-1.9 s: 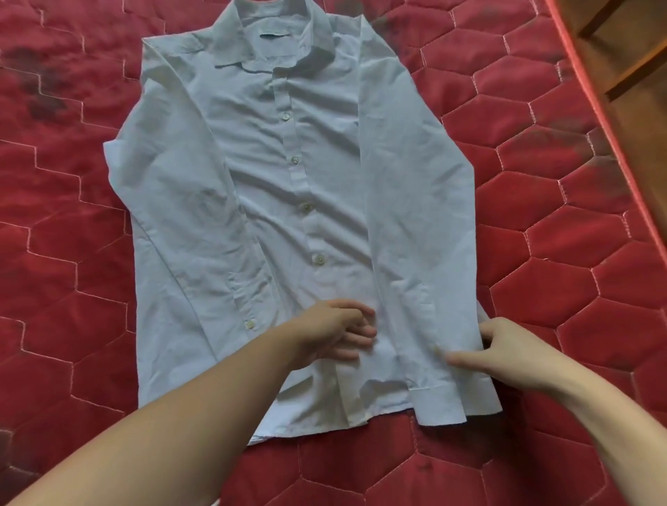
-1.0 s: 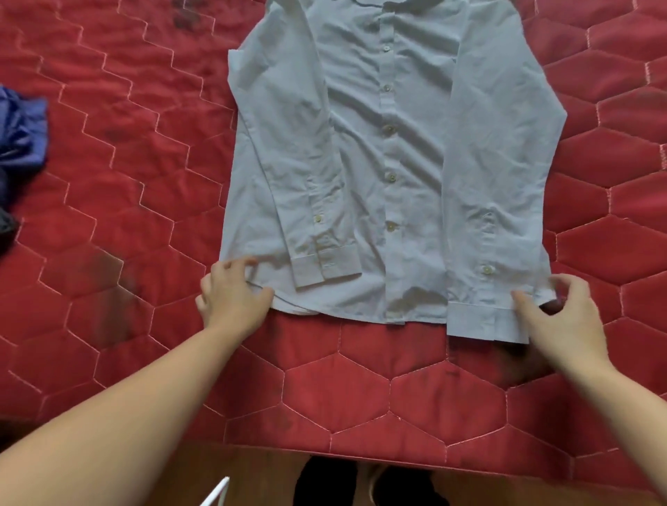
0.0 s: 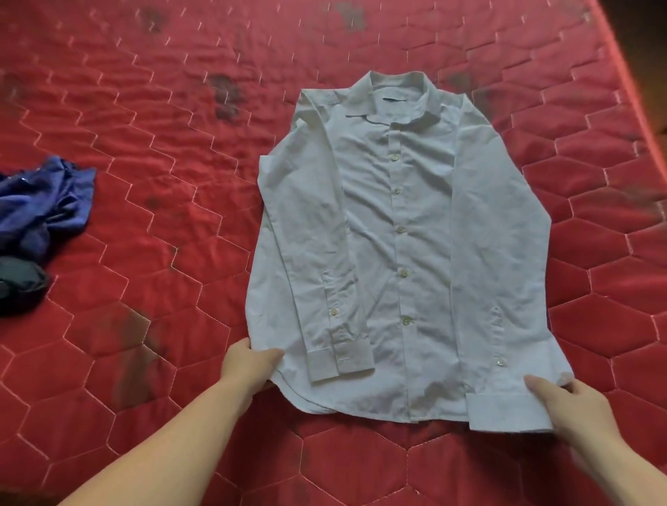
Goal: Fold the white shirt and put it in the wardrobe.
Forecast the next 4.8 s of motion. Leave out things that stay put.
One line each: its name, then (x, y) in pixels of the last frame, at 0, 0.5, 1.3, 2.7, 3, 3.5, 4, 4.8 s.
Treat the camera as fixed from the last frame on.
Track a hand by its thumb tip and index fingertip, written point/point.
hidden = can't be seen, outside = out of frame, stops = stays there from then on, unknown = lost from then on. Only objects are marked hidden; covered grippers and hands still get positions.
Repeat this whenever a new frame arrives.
white button-up shirt: (401, 256) (401, 266) (336, 266) (334, 251) (334, 251) (354, 222) (350, 209) (327, 220)
left hand: (279, 354)/(278, 347) (272, 357)/(252, 341) (265, 341)/(269, 349) (275, 232)/(277, 229) (285, 176)/(292, 174) (335, 147)/(328, 142) (317, 95)/(338, 114) (272, 119)/(274, 130)
right hand: (526, 380)/(540, 395) (535, 386)/(562, 409) (225, 441)/(249, 401) (326, 256)/(329, 243) (332, 185)/(335, 177) (328, 110)/(352, 134) (320, 94)/(327, 109) (299, 151)/(307, 129)

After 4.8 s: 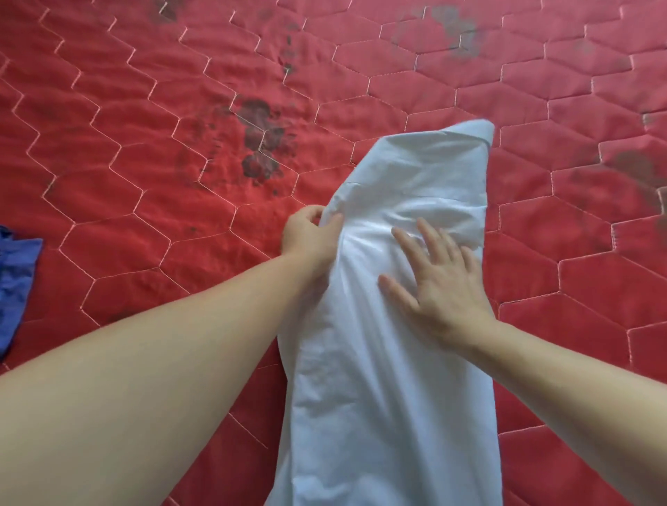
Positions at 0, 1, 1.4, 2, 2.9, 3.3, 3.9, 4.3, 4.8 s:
white button-up shirt: (388, 339) (390, 358) (399, 398) (391, 427) (388, 435) (384, 466) (398, 501) outside outside
left hand: (338, 207)/(337, 219) (335, 373)/(325, 317) outside outside outside outside outside unknown
right hand: (381, 275)/(394, 226) (408, 451)/(412, 386) outside outside outside outside unknown

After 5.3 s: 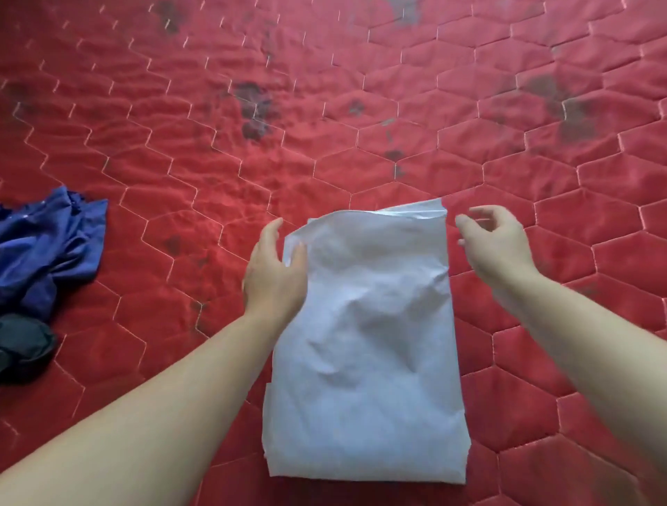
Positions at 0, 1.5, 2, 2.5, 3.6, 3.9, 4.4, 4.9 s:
white button-up shirt: (367, 349) (376, 334) (381, 325) (378, 325) (356, 398) (351, 467) (342, 446) (345, 372)
left hand: (300, 240)/(285, 219) (355, 256)/(344, 226) (354, 259)/(345, 231) (353, 259)/(344, 231) (302, 465)/(292, 446) outside/(261, 447) outside/(276, 453) (276, 363)/(278, 374)
right hand: (457, 216)/(458, 211) (437, 211)/(426, 217) (437, 202)/(429, 206) (415, 221)/(398, 205) (440, 462)/(466, 407) outside (436, 458)/(406, 425) (387, 316)/(391, 331)

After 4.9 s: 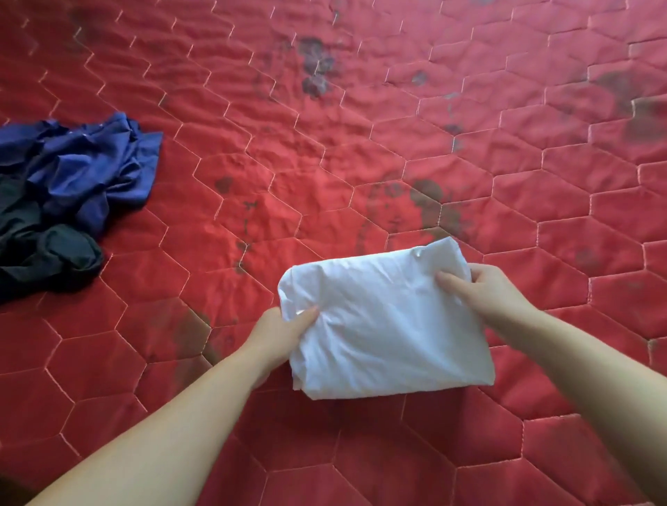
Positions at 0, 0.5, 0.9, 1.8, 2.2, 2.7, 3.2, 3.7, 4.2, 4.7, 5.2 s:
white button-up shirt: (386, 323) (392, 319) (391, 320) (382, 357) (392, 406) hidden hidden hidden hidden hidden hidden
left hand: (318, 307)/(318, 319) (354, 293)/(341, 248) (382, 313)/(368, 269) (322, 322)/(292, 341) (327, 354)/(337, 374) unknown
right hand: (436, 277)/(436, 292) (443, 250)/(459, 273) (446, 244)/(453, 270) (434, 319)/(433, 345) (451, 361)/(437, 376) unknown

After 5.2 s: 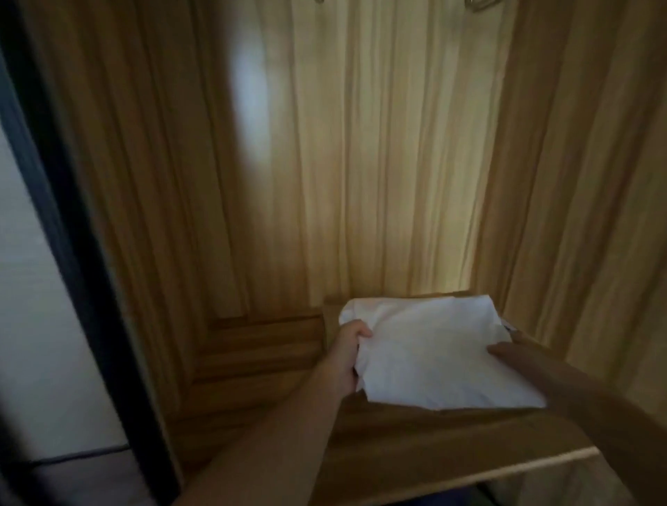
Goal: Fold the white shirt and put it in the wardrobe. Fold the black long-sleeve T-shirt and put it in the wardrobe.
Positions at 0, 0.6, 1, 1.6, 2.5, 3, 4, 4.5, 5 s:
white button-up shirt: (436, 353) (379, 337) (394, 333) (394, 333) hidden hidden hidden hidden hidden
left hand: (375, 339)/(383, 336) (328, 333)/(317, 318) (379, 326)/(363, 306) unknown
right hand: (482, 339)/(482, 334) (417, 340)/(426, 335) (523, 370)/(524, 347) unknown

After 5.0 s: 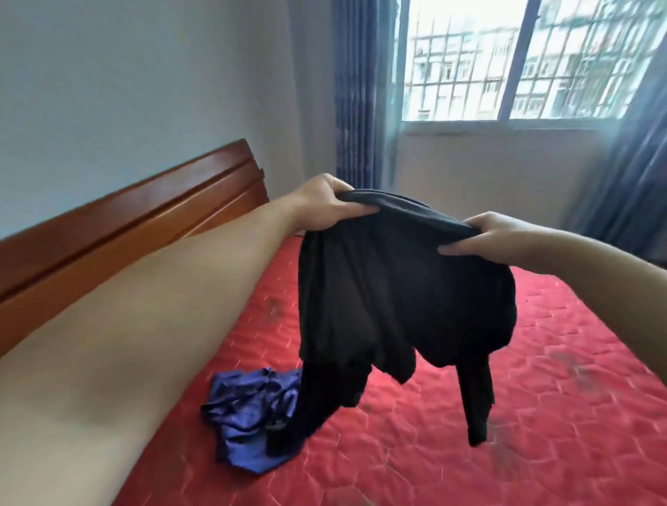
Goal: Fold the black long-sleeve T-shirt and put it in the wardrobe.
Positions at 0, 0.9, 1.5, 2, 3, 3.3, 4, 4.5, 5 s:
black long-sleeve T-shirt: (396, 297) (616, 308) outside (611, 296) (615, 296) (588, 290) (666, 328) outside (659, 331)
left hand: (377, 208)/(369, 215) (600, 235)/(594, 236) (633, 206)/(641, 215) (641, 182)/(648, 192) (614, 236)/(607, 236) (588, 196)/(582, 211) outside/(615, 269) (640, 201)/(650, 200) outside/(622, 224)
right hand: (436, 256)/(438, 255) (647, 180)/(643, 185) outside/(642, 230) (600, 274)/(602, 267) (654, 172)/(654, 161) (611, 316)/(611, 316) outside outside outside

